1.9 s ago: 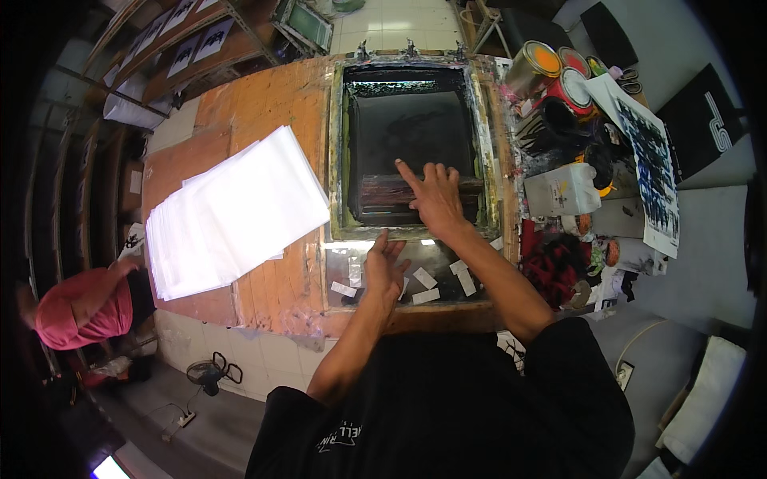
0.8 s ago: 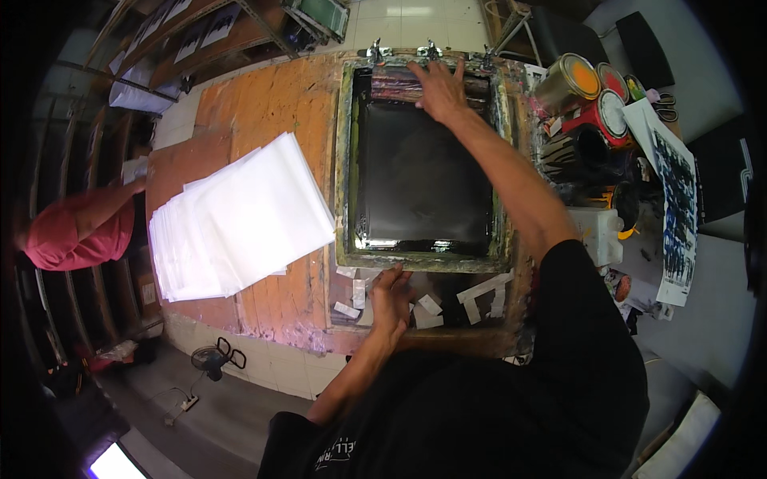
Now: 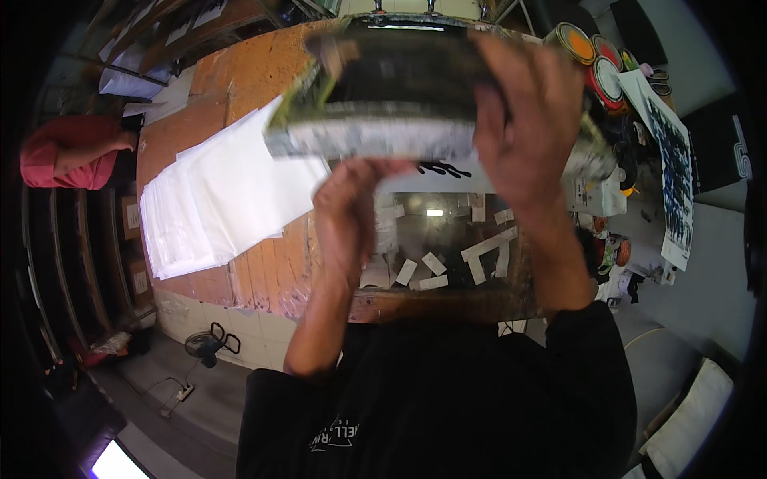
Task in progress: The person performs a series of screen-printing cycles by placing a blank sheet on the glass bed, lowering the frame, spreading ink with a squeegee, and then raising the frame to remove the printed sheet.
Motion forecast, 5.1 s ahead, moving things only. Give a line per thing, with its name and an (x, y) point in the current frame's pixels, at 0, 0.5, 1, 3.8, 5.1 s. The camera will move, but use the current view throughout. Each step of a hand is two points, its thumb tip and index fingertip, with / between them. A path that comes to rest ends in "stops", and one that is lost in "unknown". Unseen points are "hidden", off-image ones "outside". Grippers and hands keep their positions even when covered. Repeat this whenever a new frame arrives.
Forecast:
wooden squeegee: (413, 60) hidden hidden hidden (429, 145)
hinged screen-printing frame: (431, 90) (445, 20) outside hidden (425, 121)
white printing sheet: (437, 176) (435, 127) (312, 97) (112, 80) (112, 80)
left hand: (367, 170)/(382, 170) (378, 129)/(377, 139) (254, 133)/(255, 142) (462, 187)/(453, 157) (396, 228)/(397, 224)

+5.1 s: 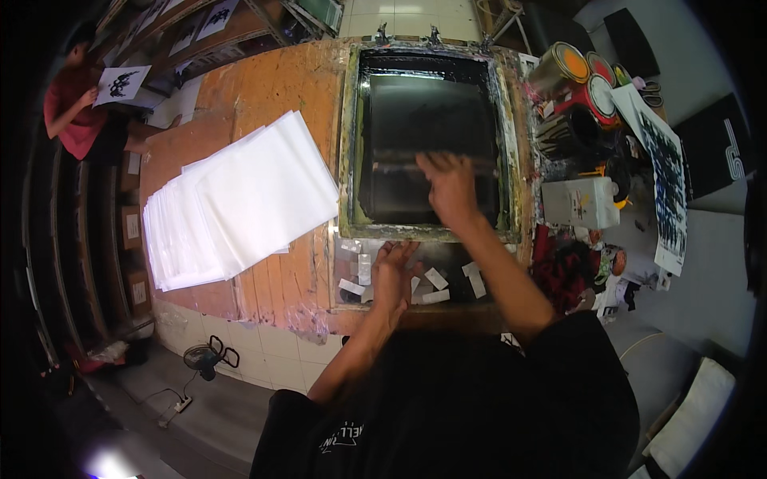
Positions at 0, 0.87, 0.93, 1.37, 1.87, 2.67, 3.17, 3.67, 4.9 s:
wooden squeegee: (431, 164) (429, 204) (429, 196) (428, 109) (429, 116) hidden hidden outside hidden
hinged screen-printing frame: (428, 141) (428, 145) (429, 143) (426, 143) (427, 143) (445, 37) (443, 22) (450, 1) (423, 15)
white printing sheet: hidden hidden hidden hidden hidden (437, 144) (389, 126) (222, 164) (261, 87)
left hand: (400, 243)/(400, 240) (392, 236)/(395, 229) (393, 236)/(396, 230) (393, 244)/(397, 240) (395, 247)/(396, 244) (350, 164)/(334, 167) (318, 149)/(327, 151) (191, 191)/(172, 194) (468, 188)/(471, 161)
right hand: (437, 179)/(420, 155) (429, 208)/(414, 175) (429, 202)/(415, 169) (423, 119)/(411, 86) (429, 124)/(413, 93) outside outside outside outside

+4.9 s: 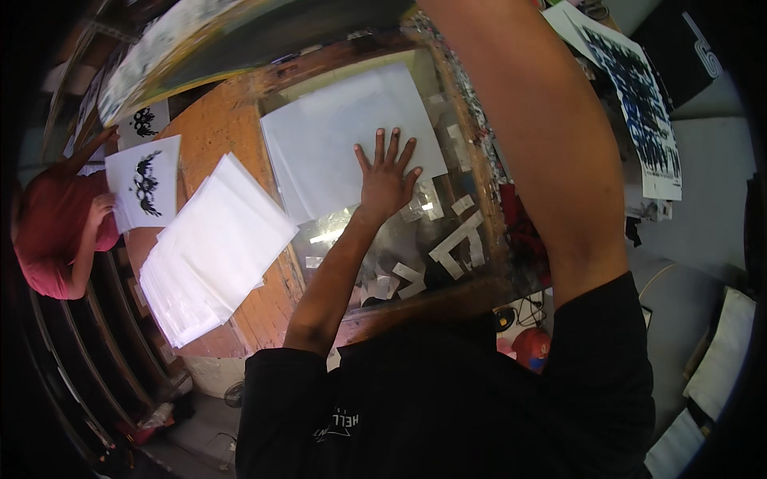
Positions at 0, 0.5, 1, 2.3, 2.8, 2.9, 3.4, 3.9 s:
wooden squeegee: hidden hidden hidden (337, 82) (377, 211) (374, 196) (376, 199) (348, 103)
hinged screen-printing frame: (258, 36) hidden hidden (353, 139) stops
left hand: (417, 169)/(411, 140) (413, 182)/(392, 156) (414, 187)/(396, 161) (357, 248)/(362, 245) (356, 242)/(361, 234) (355, 240)/(360, 231) (353, 241)/(359, 232) (354, 249)/(362, 244)

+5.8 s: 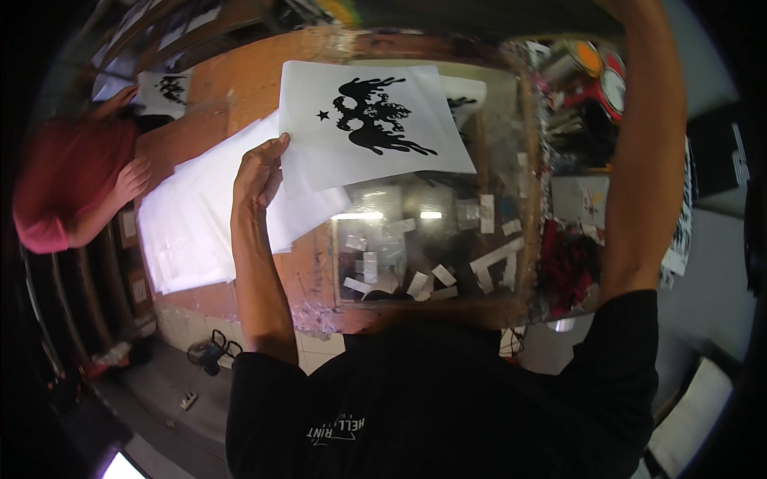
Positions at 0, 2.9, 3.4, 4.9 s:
wooden squeegee: hidden hidden (486, 74) (441, 187)
hinged screen-printing frame: hidden hidden (493, 113) (438, 135)
white printing sheet: (374, 123) (159, 81) (159, 81) hidden
white printing sheet: hidden (432, 147) (448, 194) hidden
left hand: (289, 131)/(301, 134) (471, 200)/(461, 168) (446, 221)/(425, 179) (400, 230)/(405, 222)

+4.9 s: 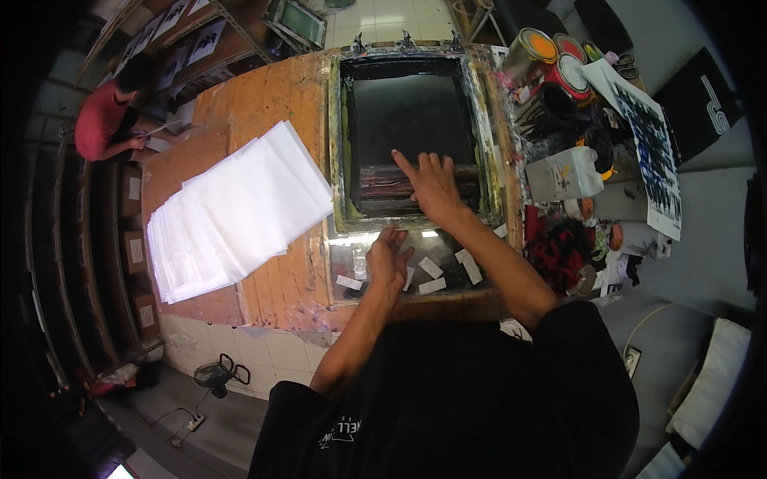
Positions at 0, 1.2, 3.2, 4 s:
wooden squeegee: (418, 183) (406, 78) outside outside
hinged screen-printing frame: (413, 139) (411, 141) (405, 9) (401, 2)
white printing sheet: hidden hidden (239, 172) (206, 182)
left hand: (386, 228)/(391, 223) (390, 235)/(391, 237) (189, 207)/(179, 211) (324, 192)/(319, 201)
right hand: (418, 189)/(400, 150) (403, 94)/(388, 64) outside outside

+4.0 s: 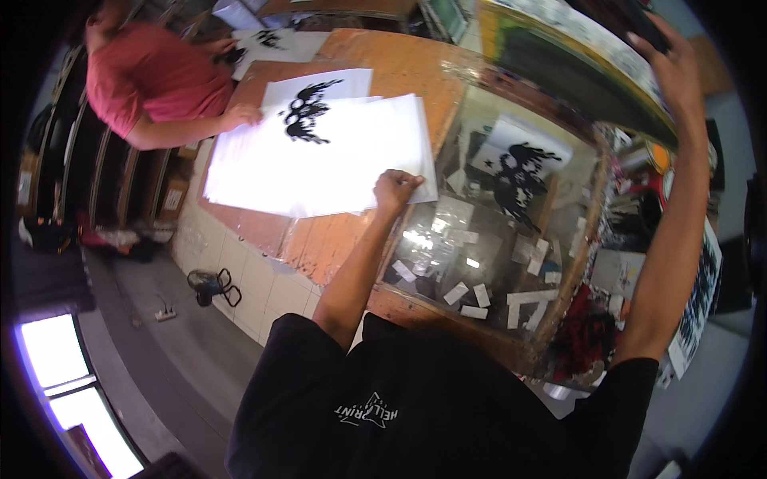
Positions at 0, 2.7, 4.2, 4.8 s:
wooden squeegee: (623, 20) hidden (538, 126) (521, 189)
hinged screen-printing frame: (581, 60) hidden (518, 174) (523, 174)
white printing sheet: (354, 156) (515, 181) hidden hidden
left hand: (418, 179)/(408, 185) (528, 239)/(526, 205) (465, 253)/(461, 256) (470, 246)/(471, 249)

